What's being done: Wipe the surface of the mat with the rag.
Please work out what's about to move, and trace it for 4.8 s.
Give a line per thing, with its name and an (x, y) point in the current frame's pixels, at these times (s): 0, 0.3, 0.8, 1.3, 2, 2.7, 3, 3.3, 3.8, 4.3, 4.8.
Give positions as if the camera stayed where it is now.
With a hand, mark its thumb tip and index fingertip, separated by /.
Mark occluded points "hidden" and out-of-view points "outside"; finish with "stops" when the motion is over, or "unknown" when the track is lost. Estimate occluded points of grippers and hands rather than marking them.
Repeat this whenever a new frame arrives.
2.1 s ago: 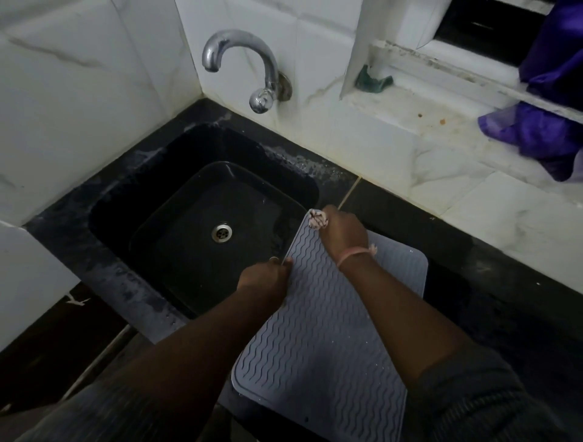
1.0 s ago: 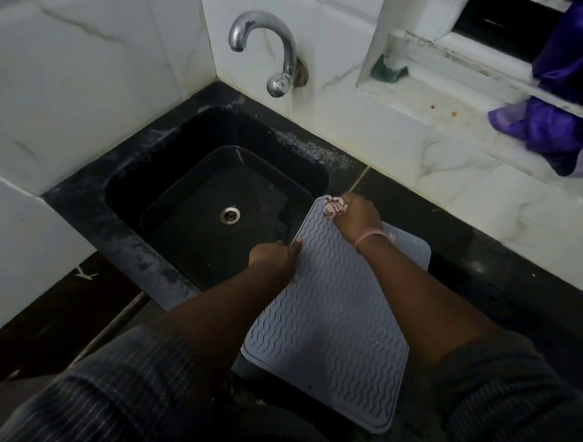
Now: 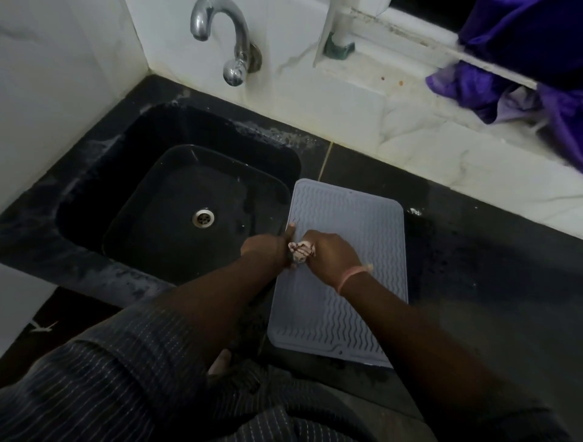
pink and white checked rag: (302, 251) (306, 280) (303, 249) (306, 259) (308, 268) (302, 262) (300, 302) (303, 291) (289, 329) (293, 287) (304, 266)
left hand: (294, 261)/(293, 219) (290, 260)/(293, 221) (291, 258)/(295, 220) (290, 258)/(294, 222) (293, 259)/(294, 222) (289, 258)/(294, 220) (296, 261)/(294, 223) (296, 260)/(294, 221) (297, 261)/(294, 222) (283, 257)/(285, 253) (280, 263)/(284, 251)
right hand: (306, 253)/(305, 252) (307, 287)/(307, 285) (309, 254)/(306, 251) (308, 264)/(310, 264) (310, 276)/(308, 273) (310, 270)/(308, 264) (309, 307)/(306, 303) (309, 298)/(305, 293) (293, 335)/(292, 326) (299, 294)/(296, 290) (306, 272)/(308, 274)

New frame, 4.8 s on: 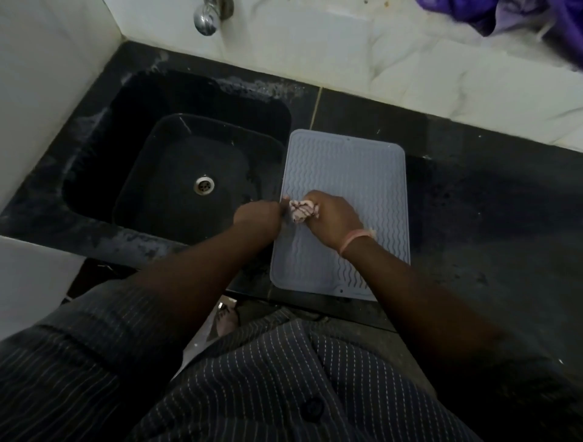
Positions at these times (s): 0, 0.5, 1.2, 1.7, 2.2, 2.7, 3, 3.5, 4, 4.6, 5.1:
pink and white checked rag: (302, 211) (297, 272) (323, 222) (311, 212) (302, 274) (303, 266) (307, 259) (310, 275) (305, 253) (308, 252) (316, 199)
left hand: (280, 212)/(282, 202) (283, 220)/(286, 192) (314, 218)/(316, 219) (292, 262)/(297, 224) (287, 267)/(296, 222) (285, 274)/(296, 223) (285, 275)/(296, 222) (283, 270)/(294, 220) (283, 272)/(294, 220) (292, 263)/(291, 208) (287, 261)/(290, 207)
right hand: (305, 217)/(306, 218) (303, 278)/(298, 272) (308, 239)/(310, 217) (313, 215)/(310, 206) (302, 280)/(290, 271) (301, 266)/(298, 259) (304, 260)/(304, 265) (308, 277)/(307, 277) (305, 254)/(307, 250) (307, 259)/(303, 244) (315, 202)/(313, 187)

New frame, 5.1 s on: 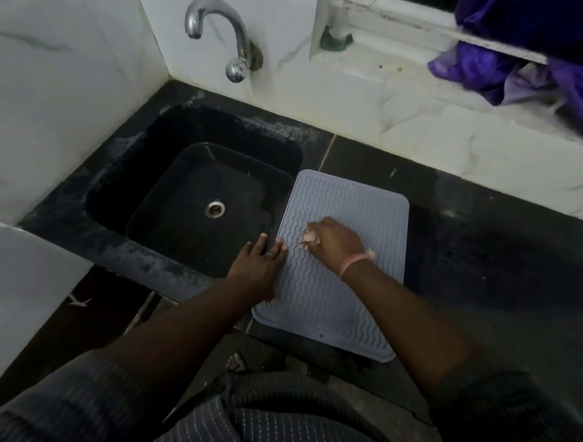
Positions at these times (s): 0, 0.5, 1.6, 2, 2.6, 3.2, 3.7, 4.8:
pink and white checked rag: (310, 238) (301, 265) (311, 198) (307, 233) (314, 190) (318, 171) (318, 192) (308, 178)
left hand: (273, 295)/(285, 242) (290, 278)/(286, 226) (288, 283)/(286, 228) (301, 257)/(296, 209) (305, 245)/(299, 205) (305, 243)/(295, 197) stops
right hand: (309, 240)/(309, 226) (300, 266)/(298, 255) (312, 201)/(315, 185) (304, 238)/(304, 226) (313, 193)/(314, 184) (319, 175)/(323, 167) (318, 193)/(321, 180) (309, 180)/(307, 172)

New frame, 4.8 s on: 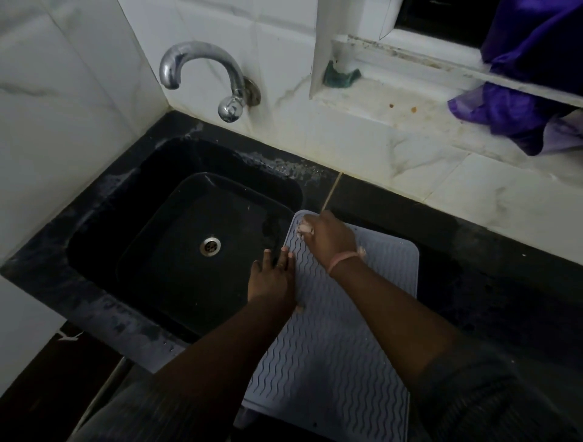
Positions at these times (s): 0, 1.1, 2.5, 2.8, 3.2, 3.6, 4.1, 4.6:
pink and white checked rag: (305, 229) (331, 233) (315, 277) (301, 326) (315, 266) (294, 355) (303, 304) (279, 402)
left hand: (299, 306)/(291, 250) (298, 306)/(291, 248) (298, 282)/(309, 232) (300, 283)/(309, 233) (300, 282)/(311, 231) (302, 283)/(311, 231) (286, 305)/(300, 287) (282, 314)/(297, 286)
right hand: (306, 231)/(305, 221) (325, 232)/(326, 237) (313, 282)/(315, 277) (301, 333)/(303, 325) (315, 266)/(316, 265) (291, 383)/(291, 374) (309, 312)/(307, 302) (280, 407)/(282, 400)

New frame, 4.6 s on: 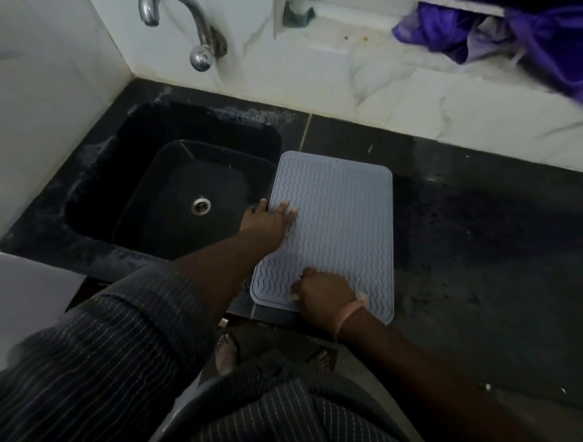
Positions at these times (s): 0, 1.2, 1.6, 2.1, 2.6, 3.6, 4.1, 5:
pink and white checked rag: (297, 293) (298, 243) (302, 296) (309, 273) (311, 259) (307, 299) (325, 224) (325, 246)
left hand: (284, 232)/(293, 208) (289, 261)/(289, 231) (284, 263)/(289, 231) (287, 290)/(287, 242) (286, 288)/(288, 241) (288, 283)/(286, 242) (290, 285)/(290, 240) (300, 294)/(308, 243)
right hand: (299, 295)/(299, 293) (300, 248)/(299, 239) (300, 300)/(295, 295) (311, 275)/(304, 267) (313, 263)/(309, 257) (306, 307)/(301, 297) (334, 228)/(325, 217) (330, 250)/(322, 241)

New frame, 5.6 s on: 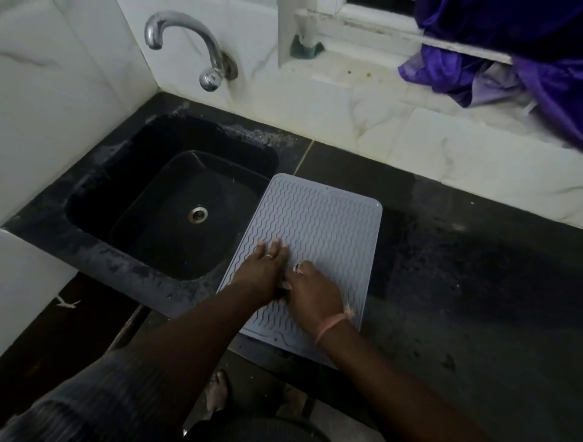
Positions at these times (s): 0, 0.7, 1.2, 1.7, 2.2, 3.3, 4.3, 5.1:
pink and white checked rag: (290, 281) (303, 231) (308, 224) (314, 206) (313, 196) (335, 233) (315, 234) (308, 228)
left hand: (285, 291)/(284, 240) (287, 281)/(288, 243) (287, 273)/(292, 218) (296, 247)/(293, 209) (291, 256)/(294, 206) (333, 226)/(333, 217) (301, 246)/(311, 199) (290, 244)/(309, 200)
right hand: (285, 288)/(286, 278) (303, 236)/(302, 230) (312, 227)/(307, 218) (313, 208)/(310, 208) (319, 200)/(314, 190) (324, 240)/(337, 221) (321, 245)/(313, 229) (312, 240)/(308, 221)

